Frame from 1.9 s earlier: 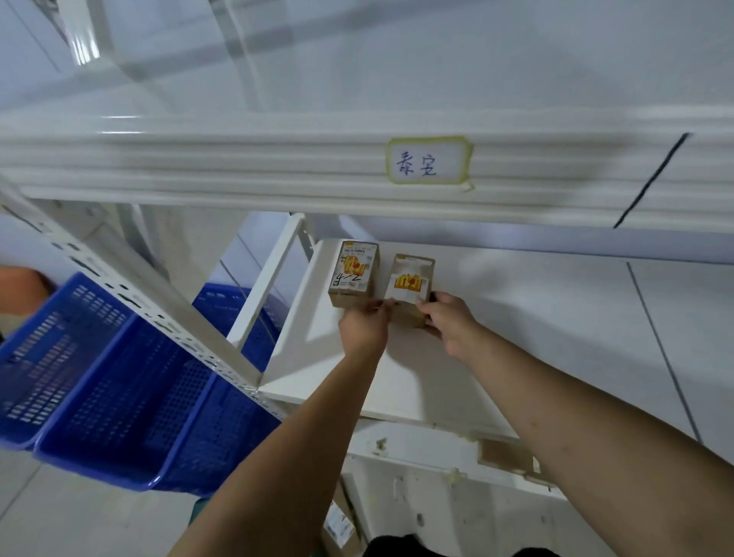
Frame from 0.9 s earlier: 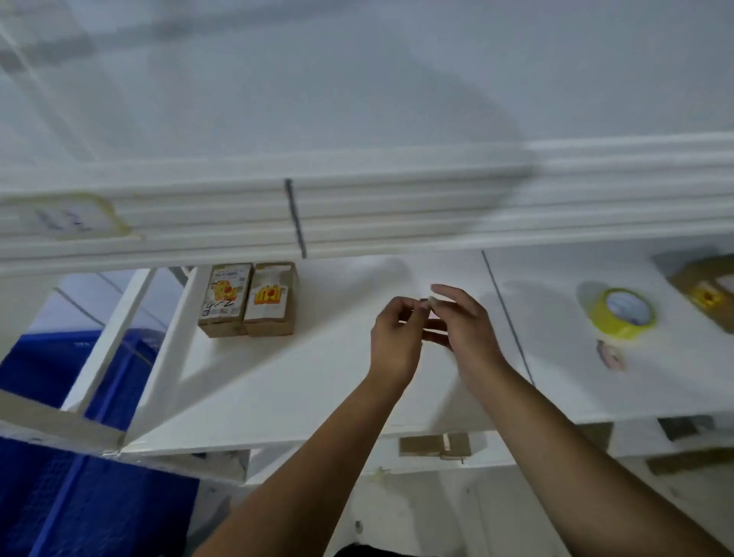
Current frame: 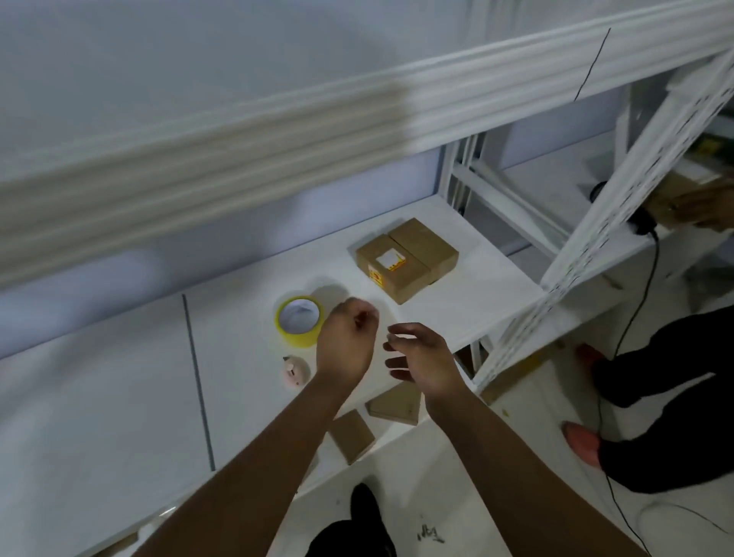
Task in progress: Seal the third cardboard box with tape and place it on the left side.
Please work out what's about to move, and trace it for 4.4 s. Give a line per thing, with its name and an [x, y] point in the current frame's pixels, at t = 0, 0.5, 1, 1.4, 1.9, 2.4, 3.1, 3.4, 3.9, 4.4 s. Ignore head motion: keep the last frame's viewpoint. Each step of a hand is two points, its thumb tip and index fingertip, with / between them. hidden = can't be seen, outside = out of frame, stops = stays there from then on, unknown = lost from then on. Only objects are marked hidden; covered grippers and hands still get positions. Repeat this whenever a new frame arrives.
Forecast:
cardboard box with shipping label and fragile stickers: [391, 268] [385, 277] [378, 323] [370, 311] [375, 318] [366, 332] [370, 339] stops
yellow tape roll: [300, 320] [300, 320] [300, 320] [300, 320] [300, 320] [300, 320] [298, 321] [298, 321] [296, 301] [350, 280]
left hand: [372, 307]/[376, 311] [398, 308]/[406, 279] [365, 331]/[356, 319] [354, 295]/[359, 295] [362, 294]/[362, 304] [301, 353]/[261, 315] [270, 349]/[278, 323] [269, 332]/[274, 320] [280, 302]/[267, 298] [340, 282]/[336, 279]
right hand: [395, 338]/[389, 332] [424, 298]/[429, 296] [391, 321]/[393, 300] [390, 300]/[382, 284] [389, 307]/[383, 293] [371, 319]/[379, 309] [309, 340]/[292, 310] [312, 337]/[296, 325] [315, 323]/[307, 316] [360, 279]/[357, 278]

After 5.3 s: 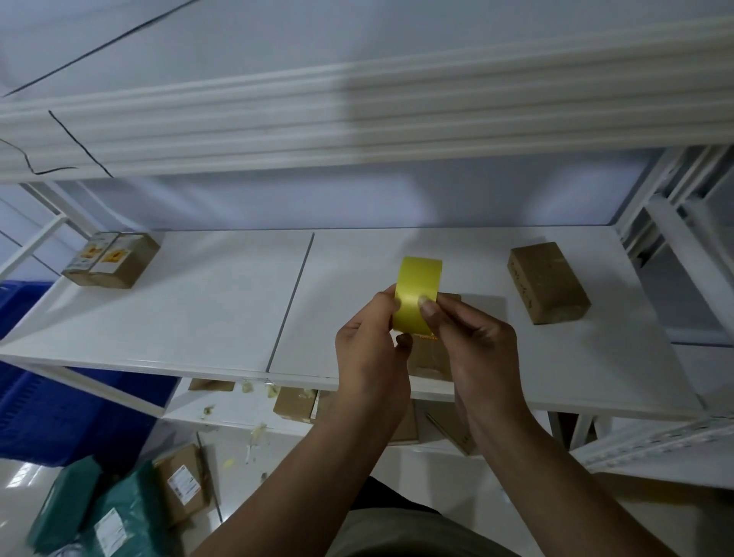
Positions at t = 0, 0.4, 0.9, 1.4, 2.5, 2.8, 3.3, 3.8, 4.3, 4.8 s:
yellow tape roll: [417, 296] [416, 311] [416, 327] [421, 328] [424, 331] [427, 336] [439, 340] [445, 368] [507, 332] [499, 339]
left hand: [397, 302]/[417, 293] [398, 315]/[413, 310] [390, 338]/[403, 312] [393, 337]/[393, 315] [396, 335]/[391, 316] [391, 320]/[396, 323] [400, 335]/[414, 343] [398, 341]/[403, 337] [398, 311]/[399, 312] [392, 307]/[393, 310]
right hand: [424, 304]/[425, 289] [423, 314]/[428, 300] [415, 331]/[423, 321] [422, 325]/[428, 314] [426, 336]/[423, 322] [430, 321]/[424, 319] [448, 292]/[427, 308] [437, 402]/[446, 379] [464, 323]/[518, 329] [458, 314]/[502, 321]

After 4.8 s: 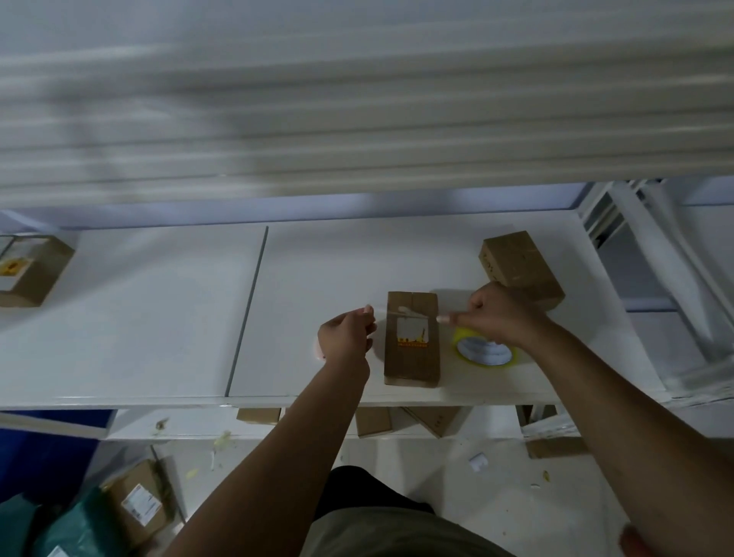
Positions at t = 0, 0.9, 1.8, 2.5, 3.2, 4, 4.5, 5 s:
cardboard box with shipping label and fragile stickers: [412, 338] [413, 339] [424, 353] [413, 352] [396, 385] [385, 392] [382, 393] [371, 370]
yellow tape roll: [484, 346] [484, 349] [501, 362] [485, 377] [465, 383] [463, 386] [457, 376] [435, 360]
left hand: [365, 312]/[366, 315] [374, 327]/[375, 316] [420, 324]/[408, 317] [376, 316]/[403, 318] [418, 371]/[401, 357] [350, 370]/[363, 365] [352, 374]/[367, 366] [355, 354]/[360, 343]
right hand: [437, 318]/[484, 323] [436, 322]/[477, 327] [488, 340]/[487, 356] [470, 346]/[475, 365] [441, 365]/[448, 383] [427, 390]/[465, 377] [421, 373]/[461, 368] [393, 353]/[437, 353]

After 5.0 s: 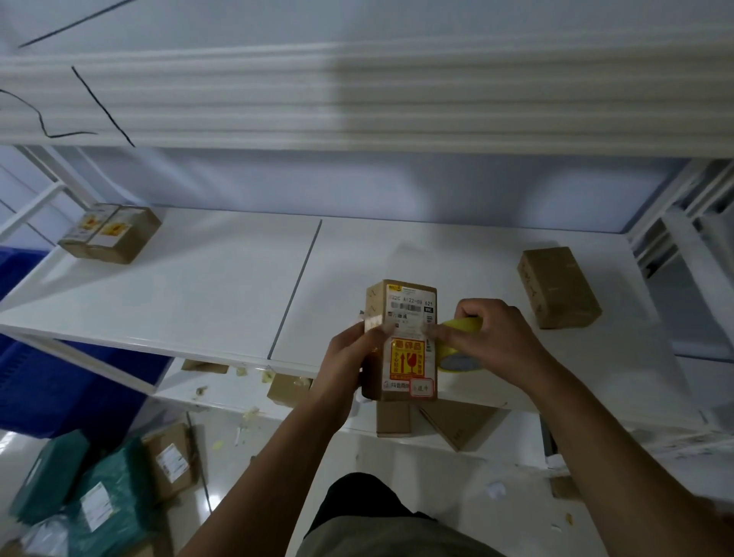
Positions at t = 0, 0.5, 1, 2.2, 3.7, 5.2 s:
cardboard box with shipping label and fragile stickers: [401, 340] [349, 317] [339, 299] [331, 306] [330, 292] [328, 291]
yellow tape roll: [461, 343] [421, 324] [395, 313] [405, 323] [392, 288] [392, 288]
small pink box cutter: hidden hidden hidden hidden [359, 325] [355, 291]
left hand: [389, 325]/[394, 321] [332, 306]/[347, 305] [320, 283]/[353, 289] [317, 292]/[337, 299] [314, 276]/[324, 291] [314, 277]/[323, 288]
right hand: [423, 329]/[463, 338] [395, 308]/[431, 321] [368, 287]/[410, 308] [372, 306]/[416, 319] [361, 329]/[374, 328] [353, 288]/[358, 311]

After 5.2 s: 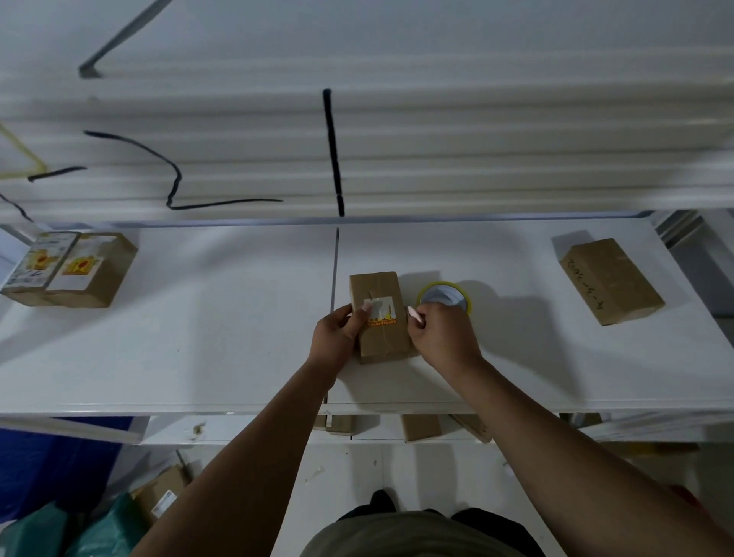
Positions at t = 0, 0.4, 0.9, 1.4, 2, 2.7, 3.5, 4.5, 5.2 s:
cardboard box with shipping label and fragile stickers: [381, 316] [364, 312] [402, 330] [461, 353] [465, 365] [493, 362] [512, 344] stops
yellow tape roll: [443, 302] [443, 302] [443, 302] [443, 302] [443, 302] [443, 302] [452, 303] [611, 355] [593, 359]
small pink box cutter: [415, 314] [420, 328] hidden hidden hidden [430, 353] stops
left hand: [365, 302]/[371, 311] [348, 298]/[357, 315] [385, 318]/[394, 314] [451, 337]/[439, 335] [451, 331]/[444, 338] [421, 332]/[417, 319] [411, 308]/[420, 305] [467, 324]/[474, 321] [493, 313]/[484, 324]
right hand: [412, 311]/[424, 336] [420, 325]/[432, 343] [448, 322]/[446, 336] [496, 331]/[490, 334] [477, 362]/[494, 359] [499, 351]/[517, 353] [526, 324]/[542, 317] [560, 322]/[615, 331] [543, 324]/[583, 341]

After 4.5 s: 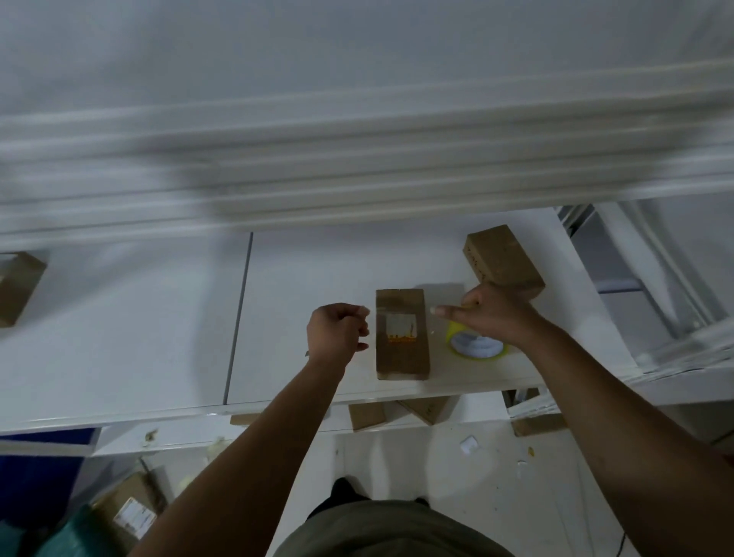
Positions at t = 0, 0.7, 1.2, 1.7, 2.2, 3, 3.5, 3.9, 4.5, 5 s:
cardboard box with shipping label and fragile stickers: [401, 333] [401, 332] [373, 311] [333, 331] [299, 333] [286, 322] [245, 326] [253, 334] [275, 314] [273, 313]
yellow tape roll: [478, 338] [472, 343] [440, 319] [384, 339] [364, 332] [335, 334] [274, 338] [331, 335] [358, 299] [353, 302]
left hand: [357, 318]/[364, 314] [381, 305]/[378, 316] [343, 297]/[354, 292] [337, 310]/[346, 321] [251, 316]/[303, 314] [265, 332]/[293, 330] [229, 311]/[251, 318] [223, 317]/[260, 317] [257, 296]/[270, 312] [256, 295]/[269, 317]
right hand: [432, 310]/[481, 315] [426, 312]/[463, 326] [430, 296]/[453, 314] [354, 314]/[394, 332] [327, 319]/[383, 325] [301, 312]/[351, 323] [284, 316]/[321, 336] [297, 311]/[352, 319] [342, 324]/[357, 306] [320, 356]/[326, 341]

